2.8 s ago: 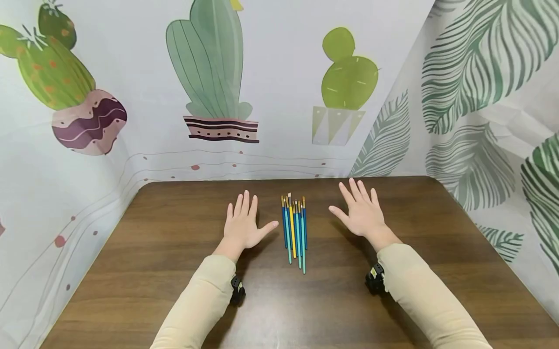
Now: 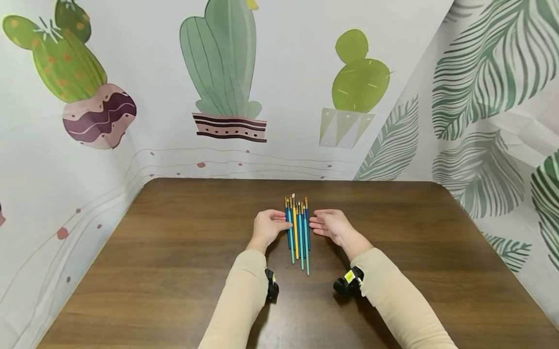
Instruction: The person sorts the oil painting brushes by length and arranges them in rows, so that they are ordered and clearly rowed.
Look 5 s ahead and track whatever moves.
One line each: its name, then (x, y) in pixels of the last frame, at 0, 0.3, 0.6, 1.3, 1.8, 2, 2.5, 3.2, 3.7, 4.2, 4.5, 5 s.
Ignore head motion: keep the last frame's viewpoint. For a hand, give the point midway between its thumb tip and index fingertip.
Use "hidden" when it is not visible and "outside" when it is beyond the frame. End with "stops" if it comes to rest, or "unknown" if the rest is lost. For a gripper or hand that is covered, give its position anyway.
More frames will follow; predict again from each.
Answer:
short dark blue paintbrush: (308, 225) (308, 225) (308, 225) (307, 224) (316, 219) (322, 215) (336, 210) (358, 205) (369, 202) (376, 202) stops
right hand: (318, 213) (317, 213) (314, 214) (308, 217) (317, 213) (323, 209) (338, 203) (359, 197) (369, 196) (376, 196) stops

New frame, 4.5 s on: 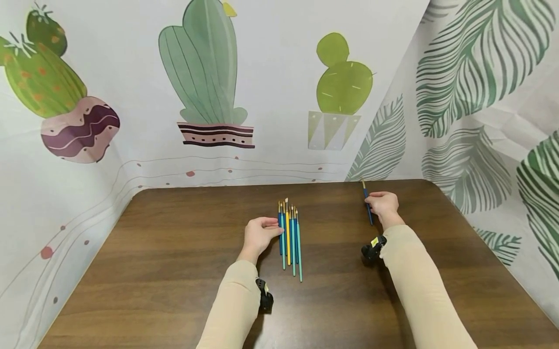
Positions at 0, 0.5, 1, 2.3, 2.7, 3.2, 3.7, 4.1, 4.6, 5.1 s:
right hand: (369, 197) (369, 198) (369, 198) (372, 191) (354, 196) (338, 205) (325, 213) (316, 217) (308, 219) (304, 218)

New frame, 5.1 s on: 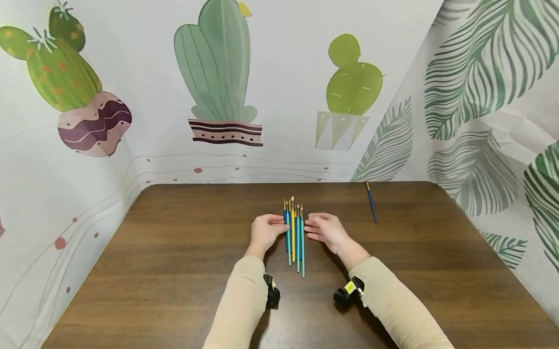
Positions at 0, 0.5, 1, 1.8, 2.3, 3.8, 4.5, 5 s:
long mint green paintbrush: (303, 242) (304, 242) (305, 240) (306, 239) (310, 239) (340, 237) (369, 243) (383, 246)
right hand: (311, 217) (305, 217) (301, 217) (304, 214) (308, 213) (339, 210) (364, 210) (380, 213)

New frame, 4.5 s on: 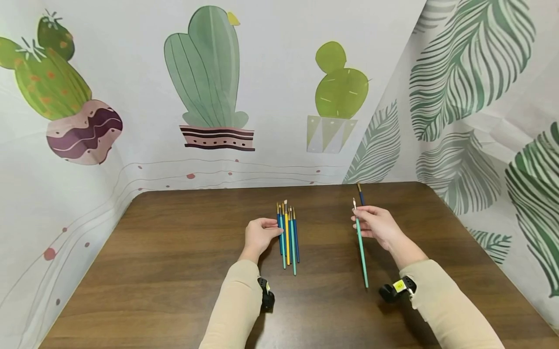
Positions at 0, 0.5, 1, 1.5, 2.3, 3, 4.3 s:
long mint green paintbrush: (361, 243) (374, 246) (378, 249) (378, 253) (380, 256) stops
right hand: (356, 211) (371, 214) (374, 218) (374, 221) (374, 226) (375, 229) (374, 220)

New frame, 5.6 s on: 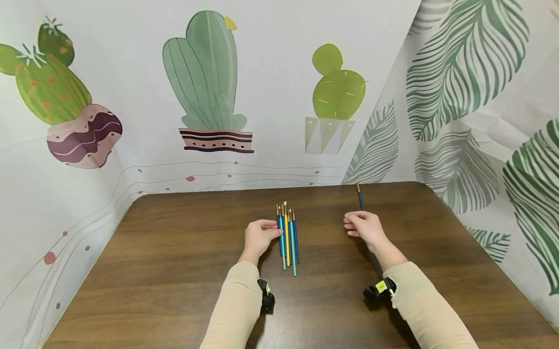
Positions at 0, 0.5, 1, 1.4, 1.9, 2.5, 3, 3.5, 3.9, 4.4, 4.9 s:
dark blue paintbrush: (297, 239) (297, 239) (297, 239) (297, 239) (297, 239) (296, 238) (296, 238) (298, 234) (300, 232) (310, 228) (320, 223)
right hand: (349, 216) (331, 218) (313, 219) (306, 221) (300, 220) (293, 222) (291, 225) (295, 223) (298, 222) (308, 216) (320, 212)

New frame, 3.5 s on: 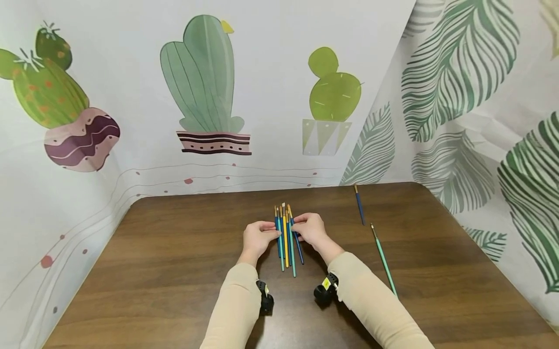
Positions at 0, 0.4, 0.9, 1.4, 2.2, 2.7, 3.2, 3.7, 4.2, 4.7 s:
dark blue paintbrush: (296, 236) (299, 233) (308, 229) (318, 224) (335, 219) (343, 214) (352, 208) (359, 204) (365, 205) (365, 206)
right hand: (293, 225) (296, 223) (306, 217) (318, 213) (336, 207) (345, 201) (354, 195) (359, 192) (366, 195) (366, 196)

